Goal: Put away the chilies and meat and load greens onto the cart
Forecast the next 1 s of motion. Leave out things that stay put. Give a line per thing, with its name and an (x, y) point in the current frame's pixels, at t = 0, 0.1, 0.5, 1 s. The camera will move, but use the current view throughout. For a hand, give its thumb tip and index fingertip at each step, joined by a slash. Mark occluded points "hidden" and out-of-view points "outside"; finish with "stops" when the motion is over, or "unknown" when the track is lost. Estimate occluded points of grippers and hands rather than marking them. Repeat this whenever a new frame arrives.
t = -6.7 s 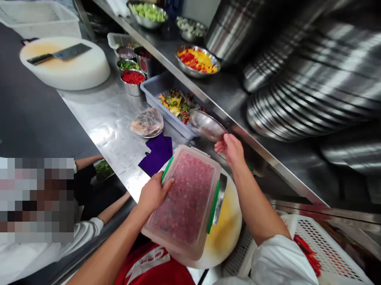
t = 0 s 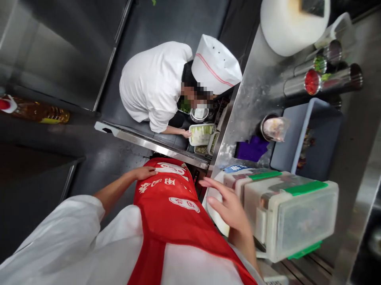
right hand: (205, 198)/(202, 184) (191, 194)/(187, 182) (188, 182)/(183, 183) (174, 172)/(171, 176)

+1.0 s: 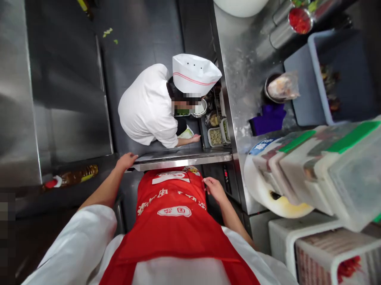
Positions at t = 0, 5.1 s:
left hand: (137, 155)/(134, 157) (288, 132)/(285, 134)
right hand: (202, 178)/(202, 183) (273, 257)/(273, 258)

